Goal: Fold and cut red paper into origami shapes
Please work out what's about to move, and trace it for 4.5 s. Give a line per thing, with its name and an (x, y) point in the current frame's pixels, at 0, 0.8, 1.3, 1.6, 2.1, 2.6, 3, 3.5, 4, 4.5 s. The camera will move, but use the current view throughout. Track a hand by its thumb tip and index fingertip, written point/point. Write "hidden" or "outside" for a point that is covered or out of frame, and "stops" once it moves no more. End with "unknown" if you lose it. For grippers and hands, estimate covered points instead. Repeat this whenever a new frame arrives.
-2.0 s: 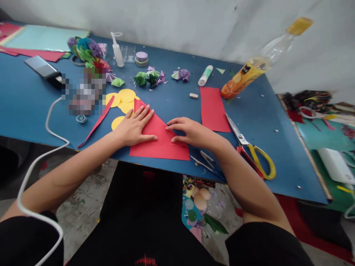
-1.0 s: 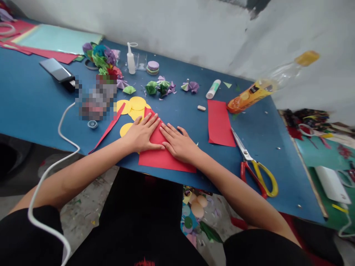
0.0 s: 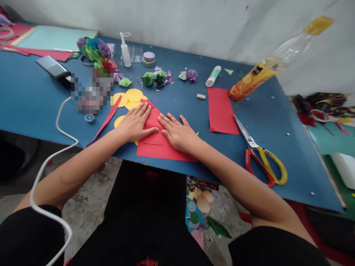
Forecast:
large folded red paper sheet: (160, 139) (157, 137) (159, 138) (161, 138) (161, 136) (164, 138) (164, 137) (165, 111) (167, 114) (157, 131)
left hand: (157, 127)/(150, 106) (151, 117)/(151, 104) (154, 120)/(158, 108) (161, 125)/(161, 111) (158, 110)/(151, 98) (158, 111)/(153, 99) (156, 119)/(157, 113) (124, 85)/(130, 86) (108, 106)/(118, 104) (122, 107)/(124, 98)
right hand: (163, 129)/(157, 118) (157, 140)/(151, 124) (157, 142)/(155, 122) (157, 142)/(160, 118) (165, 149)/(171, 128) (190, 161)/(190, 147) (175, 137)/(180, 130) (208, 87)/(204, 96) (215, 75)/(207, 81) (196, 118)/(192, 120)

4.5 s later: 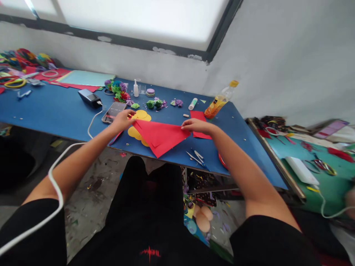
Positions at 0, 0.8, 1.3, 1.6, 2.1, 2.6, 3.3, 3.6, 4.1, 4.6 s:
large folded red paper sheet: (159, 136) (161, 138) (161, 141) (161, 140) (162, 140) (163, 141) (162, 141) (162, 142) (163, 143) (174, 134)
left hand: (137, 120)/(137, 115) (151, 144)/(142, 129) (151, 145)/(141, 129) (152, 144)/(148, 136) (155, 140)/(142, 127) (149, 137)/(141, 126) (151, 138)/(140, 126) (152, 138)/(141, 126) (156, 134)/(158, 128) (167, 122)/(166, 124)
right hand: (183, 127)/(181, 130) (159, 155)/(153, 145) (165, 159)/(162, 149) (165, 158)/(161, 149) (165, 158)/(161, 149) (154, 140)/(151, 135) (175, 139)/(174, 131) (174, 137)/(178, 132) (175, 135)/(176, 131) (182, 117)/(180, 121)

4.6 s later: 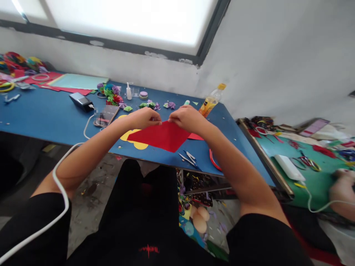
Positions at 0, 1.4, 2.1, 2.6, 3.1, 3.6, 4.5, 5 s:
large folded red paper sheet: (165, 135) (168, 137) (168, 142) (168, 144) (164, 150) (158, 150) (160, 140) (154, 142)
left hand: (158, 123)/(157, 126) (133, 148)/(133, 149) (135, 141)/(131, 126) (132, 141)/(133, 148) (143, 146)/(143, 143) (139, 135)/(142, 136) (162, 151)/(160, 138) (142, 149)/(145, 140)
right hand: (172, 118)/(171, 123) (181, 151)/(178, 147) (170, 157)/(170, 154) (182, 160)/(181, 157) (183, 163)/(181, 157) (181, 162)/(181, 157) (169, 140)/(167, 134) (155, 132)/(155, 124)

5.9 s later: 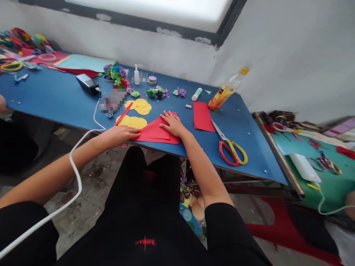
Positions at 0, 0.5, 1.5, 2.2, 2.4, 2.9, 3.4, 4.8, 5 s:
large folded red paper sheet: (158, 131) (162, 132) (161, 126) (166, 122) (167, 121) (168, 122) (167, 123) stops
left hand: (128, 136)/(141, 136) (160, 134)/(159, 124) (136, 140)/(144, 135) (149, 140)/(153, 131) (143, 140)/(148, 124) (138, 140)/(143, 127) (158, 133)/(156, 126) (143, 128)/(140, 127) (152, 125)/(149, 124)
right hand: (159, 124)/(159, 114) (160, 124)/(157, 116) (168, 141)/(159, 138) (171, 137)/(164, 125) (171, 137)/(164, 125) (174, 138)/(170, 132) (173, 135)/(172, 133) (179, 113)/(177, 110) (179, 115)/(177, 109)

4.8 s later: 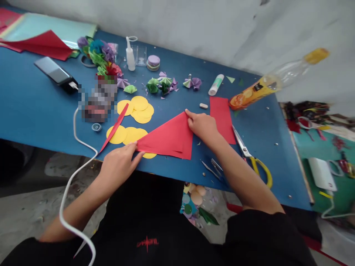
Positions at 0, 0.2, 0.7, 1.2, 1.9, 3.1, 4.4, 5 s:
large folded red paper sheet: (172, 137) (172, 138) (174, 136) (172, 139) (177, 137) (177, 139) (174, 141) (177, 128)
left hand: (142, 150)/(137, 145) (153, 143)/(149, 138) (171, 141)/(169, 126) (172, 133)/(170, 122) (173, 151)/(176, 132) (173, 151)/(177, 132) (164, 142)/(155, 135) (169, 141)/(163, 133)
right hand: (190, 118)/(187, 110) (190, 122)/(187, 111) (177, 153)/(178, 139) (178, 154)/(177, 140) (178, 155)/(180, 140) (185, 127)/(176, 116) (228, 179)/(224, 170) (249, 167)/(252, 165)

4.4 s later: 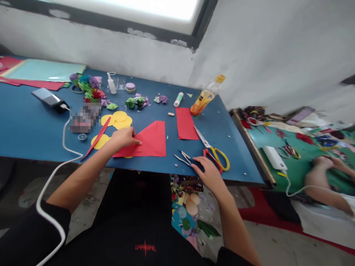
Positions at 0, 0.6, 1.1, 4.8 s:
large folded red paper sheet: (150, 141) (144, 125) (118, 139) (127, 154)
scissors with red and yellow handles: (210, 148) (209, 147) (206, 168) hidden
left hand: (141, 142)/(134, 138) (138, 134)/(137, 131) (132, 152)/(130, 152) (142, 178)/(141, 186)
right hand: (192, 163)/(191, 159) (210, 155)/(213, 154) (194, 188)/(197, 175) unknown

